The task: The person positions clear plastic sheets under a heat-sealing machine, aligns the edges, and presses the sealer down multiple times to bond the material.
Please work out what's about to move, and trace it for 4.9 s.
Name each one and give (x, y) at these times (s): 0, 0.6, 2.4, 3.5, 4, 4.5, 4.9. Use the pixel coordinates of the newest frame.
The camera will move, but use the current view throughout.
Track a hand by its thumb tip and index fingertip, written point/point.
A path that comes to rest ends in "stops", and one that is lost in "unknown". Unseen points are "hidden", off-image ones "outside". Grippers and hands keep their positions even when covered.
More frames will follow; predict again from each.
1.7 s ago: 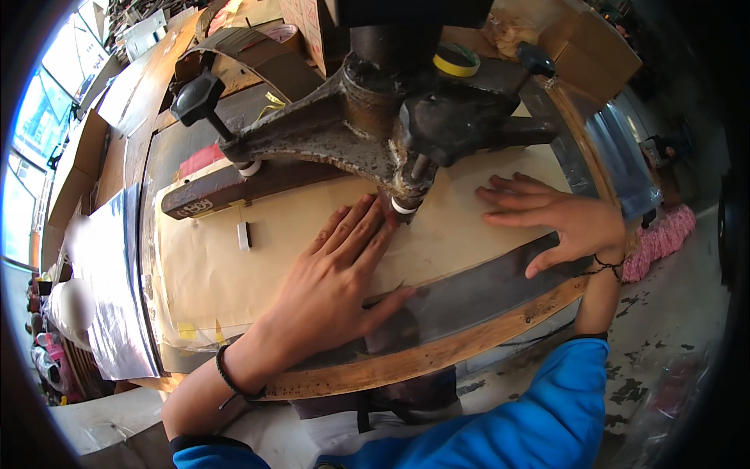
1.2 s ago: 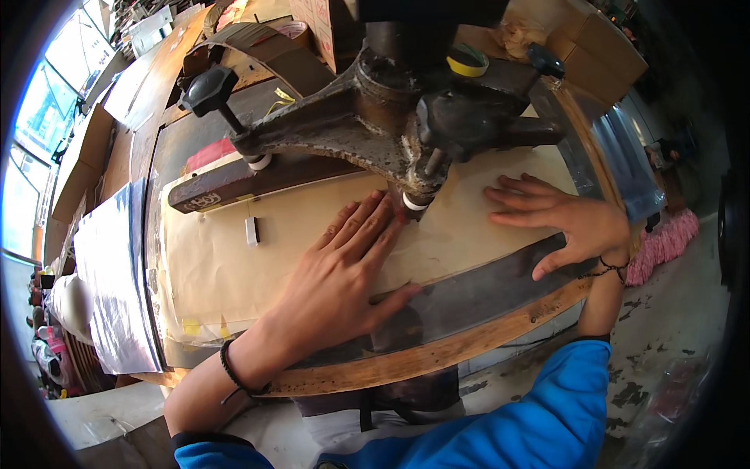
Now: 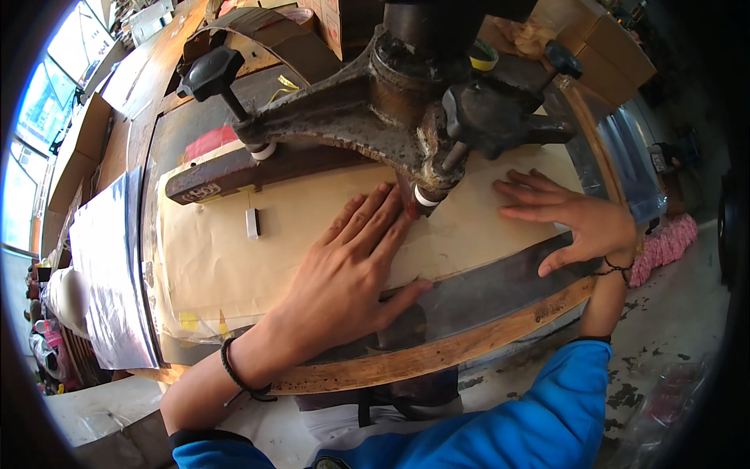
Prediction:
clear plastic sheet: (466, 265) (467, 263) (464, 247) (490, 268) stops
left hand: (422, 283)/(405, 208) (420, 282)/(404, 205) (420, 281)/(405, 202) (465, 266)/(504, 234) (464, 270)/(505, 234) (468, 270)/(505, 233) (472, 265)/(505, 232)
right hand: (545, 282)/(500, 211) (544, 278)/(500, 208) (537, 231)/(534, 168) (521, 296)/(525, 253) (533, 297)/(531, 261) (502, 328)/(500, 284) (460, 354)/(465, 305)

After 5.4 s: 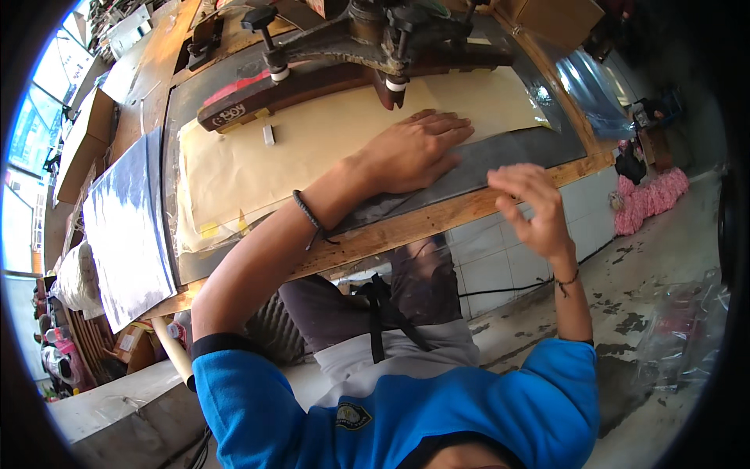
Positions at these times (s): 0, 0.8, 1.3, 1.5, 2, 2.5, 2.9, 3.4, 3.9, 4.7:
clear plastic sheet: (451, 155) (452, 138) (461, 152) (459, 143) (450, 138) (444, 144) (445, 139) stops
left hand: (455, 161)/(466, 128) (430, 152)/(444, 110) (449, 194)/(442, 132) (445, 169)/(430, 113) (434, 172)/(421, 121) (426, 185)/(414, 124) (418, 171)/(407, 116) (420, 175)/(416, 126) stops
right hand: (495, 204)/(492, 179) (496, 96)/(496, 87) (475, 152)/(471, 116) (475, 139)/(472, 105) (474, 130)/(469, 95) (507, 149)/(478, 103) (492, 134)/(472, 92) stops

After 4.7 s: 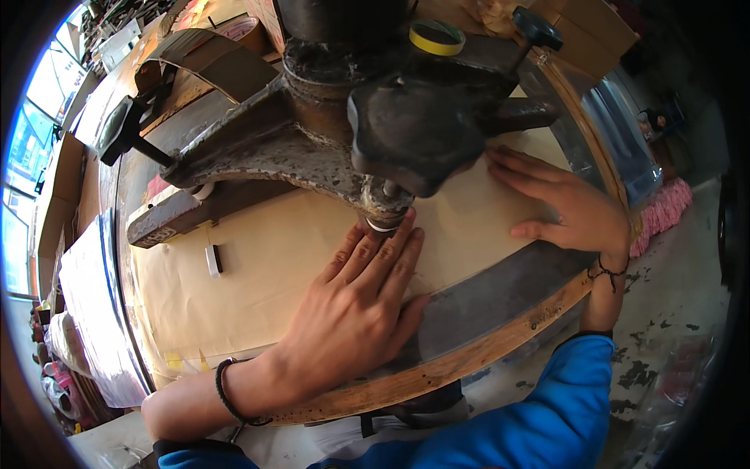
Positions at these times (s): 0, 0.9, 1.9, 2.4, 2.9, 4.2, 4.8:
clear plastic sheet: (459, 252) (462, 247) (464, 246) (469, 243) (466, 246) (442, 252) (451, 246)
left hand: (416, 300)/(416, 231) (414, 302)/(415, 232) (428, 297)/(420, 234) (434, 299)/(422, 235) (432, 299)/(422, 232) (422, 292)/(362, 220) (421, 293)/(361, 216)

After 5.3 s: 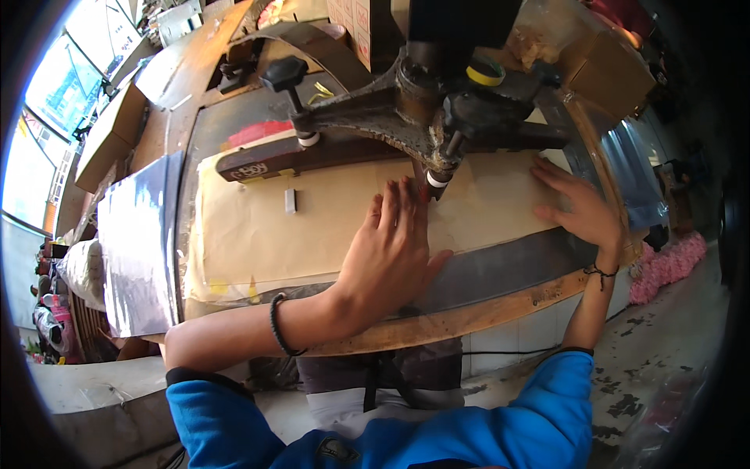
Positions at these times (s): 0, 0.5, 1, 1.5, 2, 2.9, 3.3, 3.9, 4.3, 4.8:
clear plastic sheet: (471, 225) (465, 234) (466, 231) (469, 230) (465, 229) (465, 227) (462, 226) (462, 225) (453, 237) (446, 239)
left hand: (439, 256)/(413, 193) (376, 362)/(392, 308) (356, 333)/(381, 296) (354, 328)/(381, 296) (352, 328)/(381, 294) (348, 328)/(382, 296) (347, 324)/(380, 291) (349, 323)/(383, 288) (354, 321)/(380, 288) (376, 333)/(383, 296)
right hand: (538, 216)/(536, 173) (563, 239)/(561, 230) (590, 232)/(585, 225) (592, 231)/(587, 224) (592, 231)/(586, 224) (593, 230)/(587, 222) (590, 228)/(584, 220) (586, 225)/(581, 217) (467, 252)/(476, 210) (472, 296)/(469, 250)

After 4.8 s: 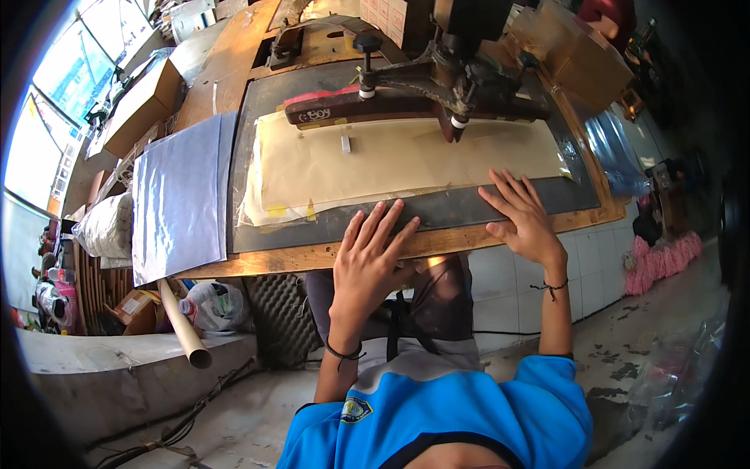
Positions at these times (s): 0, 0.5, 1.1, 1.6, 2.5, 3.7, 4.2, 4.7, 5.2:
clear plastic sheet: (463, 178) (466, 202) (445, 216) (449, 219) (461, 212) (452, 208) (482, 209) (490, 193) (487, 209)
left hand: (408, 260)/(416, 220) (424, 220)/(407, 192) (405, 194)/(395, 164) (363, 185)/(371, 172) (382, 193)/(389, 179) (390, 186)/(374, 151) (440, 210)/(434, 206) (484, 165)/(479, 175) (478, 166)/(474, 179)
right hand: (484, 229)/(479, 192) (486, 285)/(480, 262) (478, 166)/(479, 160) (497, 183)/(485, 162) (533, 207)/(520, 176) (519, 210)/(523, 201) (526, 200)/(535, 188) (507, 157)/(501, 153) (501, 171)/(499, 167)

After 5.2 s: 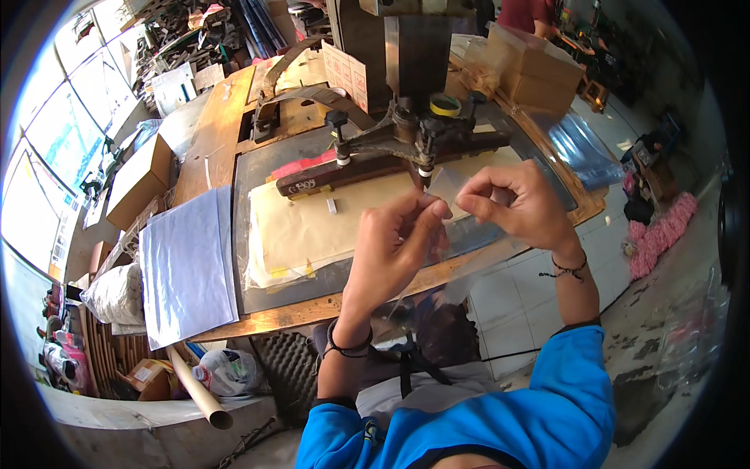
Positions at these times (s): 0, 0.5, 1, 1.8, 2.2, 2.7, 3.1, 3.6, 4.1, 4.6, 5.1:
clear plastic sheet: (457, 240) (455, 237) (469, 223) (468, 219) (465, 221) (468, 238) (457, 252) (484, 235) (582, 166) (585, 152) (589, 148)
left hand: (442, 206)/(443, 218) (447, 234)/(439, 234) (425, 274)/(415, 270) (441, 234)/(435, 228) (433, 239)/(425, 238) (418, 248)/(418, 239) (425, 256)/(422, 250) (398, 247)/(396, 244) (249, 279)/(228, 263) (241, 281)/(229, 266) (228, 259)/(219, 244)
right hand: (462, 205)/(461, 202) (452, 211)/(454, 207) (506, 160)/(505, 162) (469, 212)/(483, 197) (481, 205)/(485, 201) (495, 182)/(504, 133) (478, 247)/(487, 231) (537, 218)/(541, 213) (619, 154)/(615, 156) (605, 163)/(605, 170) (563, 173)/(565, 169)

